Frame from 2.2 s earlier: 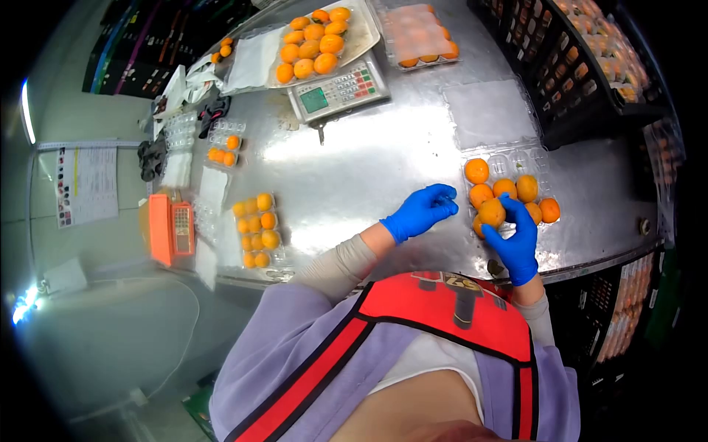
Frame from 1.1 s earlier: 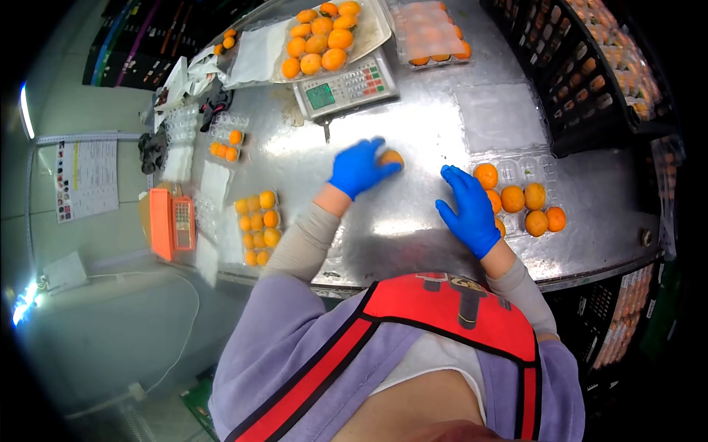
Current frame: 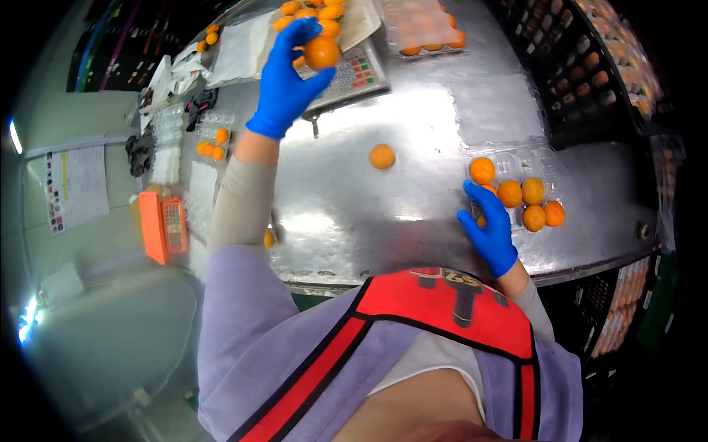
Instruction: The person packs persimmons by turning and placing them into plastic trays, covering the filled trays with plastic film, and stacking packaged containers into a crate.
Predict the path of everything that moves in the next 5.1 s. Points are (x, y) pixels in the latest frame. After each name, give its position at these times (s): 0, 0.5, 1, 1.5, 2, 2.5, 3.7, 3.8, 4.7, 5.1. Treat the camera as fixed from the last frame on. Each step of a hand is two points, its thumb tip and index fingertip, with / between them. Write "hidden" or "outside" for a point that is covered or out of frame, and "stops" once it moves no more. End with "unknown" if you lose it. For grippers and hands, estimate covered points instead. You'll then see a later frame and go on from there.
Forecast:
yellow-orange persimmon: (382, 157) (382, 153) (383, 149) (275, 39) stops
orange persimmon: (322, 53) (469, 193) (549, 196) (556, 203) (550, 207) (550, 220) (533, 230) (534, 230) (546, 252) (546, 252)
partly filled clear clamshell tray of persimmons: (514, 189) (514, 189) (514, 189) (514, 189) (514, 189) (514, 189) (514, 189) (514, 189) (514, 189) (500, 199)
left hand: (333, 68)/(312, 23) (416, 170)/(426, 136) (386, 157)/(391, 135) (285, 36)/(275, 34) (214, 96)/(215, 91) (241, 117)/(240, 111) (292, 128)/(291, 118) (294, 128)/(294, 119) (374, 164)/(373, 151) (445, 166)/(442, 142)
right hand: (463, 214)/(469, 187) (476, 184)/(463, 165) (551, 193)/(557, 175) (553, 202)/(563, 187) (545, 208)/(559, 192) (544, 220)/(559, 202) (519, 229)/(530, 213) (520, 227)/(528, 215) (561, 209)/(577, 197) (549, 218)/(547, 205)

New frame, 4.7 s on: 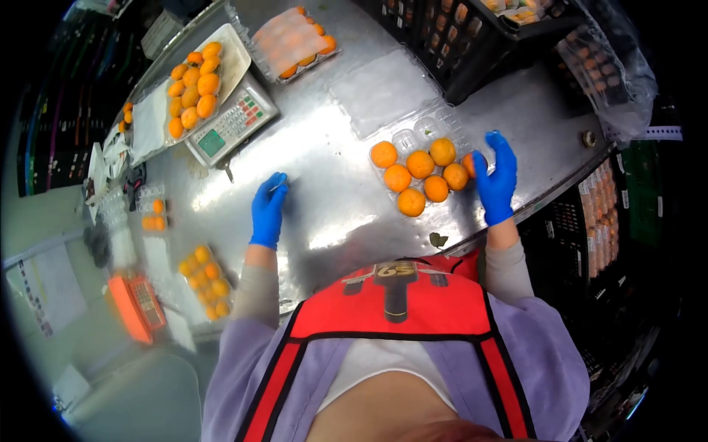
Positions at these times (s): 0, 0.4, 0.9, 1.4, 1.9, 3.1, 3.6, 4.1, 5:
orange persimmon: (436, 188) (436, 188) (447, 241) (522, 190) (546, 169) stops
partly filled clear clamshell tray of persimmons: (427, 159) (417, 173) (450, 203) (518, 158) (535, 139) stops
left hand: (283, 188)/(281, 177) (345, 164)/(337, 144) (390, 190)/(390, 178) (421, 204)/(431, 169) (359, 205)/(355, 180) unknown
right hand: (477, 156)/(490, 137) (473, 170)/(468, 159) (498, 189)/(492, 181) (560, 162)/(557, 159) (590, 121)/(599, 114) unknown

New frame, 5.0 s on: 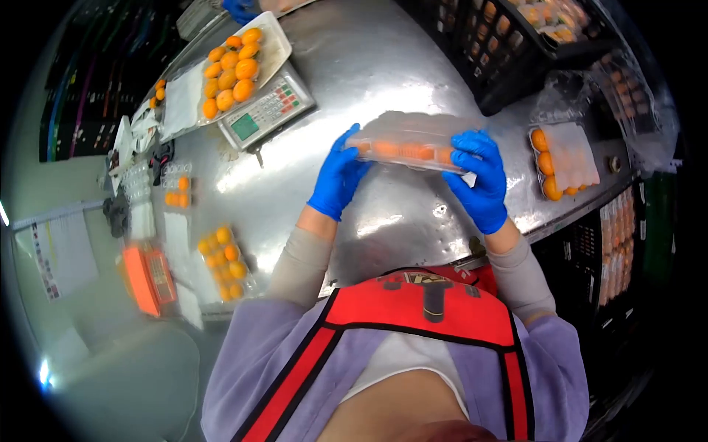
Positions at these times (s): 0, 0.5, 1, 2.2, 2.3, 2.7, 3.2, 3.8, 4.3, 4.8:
full clear clamshell tray of persimmons: (412, 146) (424, 147) (427, 143) (389, 145) (388, 147) (383, 141) (383, 139) (393, 140) (385, 136) (411, 142)
left hand: (355, 145)/(361, 128) (388, 185)/(371, 149) (393, 184)/(378, 149) (408, 207)/(400, 160) (404, 204)/(399, 160) (398, 183)/(401, 157) (398, 173)/(396, 155) (385, 147)/(391, 120) (365, 138)/(375, 115) (376, 124)/(387, 101)
right hand: (450, 172)/(456, 155) (463, 189)/(482, 166) (465, 181)/(479, 159) (427, 186)/(424, 173) (424, 182)/(419, 175) (412, 179)/(409, 182) (407, 179)/(404, 184) (402, 173)/(401, 180) (442, 146)/(438, 139) (460, 165)/(459, 156)

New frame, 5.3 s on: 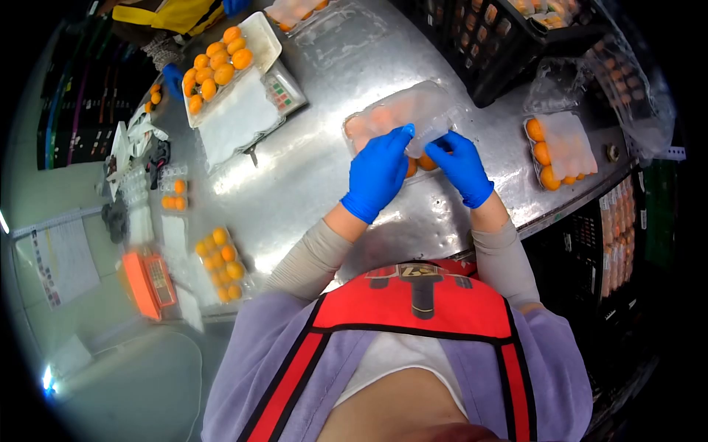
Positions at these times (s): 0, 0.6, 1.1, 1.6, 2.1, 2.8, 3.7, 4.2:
full clear clamshell tray of persimmons: (405, 135) (397, 135) (390, 136) (393, 135) (403, 148) (412, 159) stops
orange persimmon with green calyx: hidden hidden (369, 117) (369, 117) (369, 117) (396, 135) (427, 164) (417, 152)
left hand: (404, 159)/(410, 130) (371, 141)/(369, 125) (332, 52)/(328, 23) (344, 119)/(335, 94) (387, 140)/(381, 107) (393, 142)/(401, 119) (424, 182)/(441, 146) (423, 178)/(421, 128)
right hand: (430, 149)/(429, 140) (393, 188)/(387, 176) (393, 194)/(394, 189) (461, 156)/(466, 144) (461, 182)/(461, 168) (485, 179)/(487, 162) (434, 185)/(444, 127) (439, 174)/(451, 141)

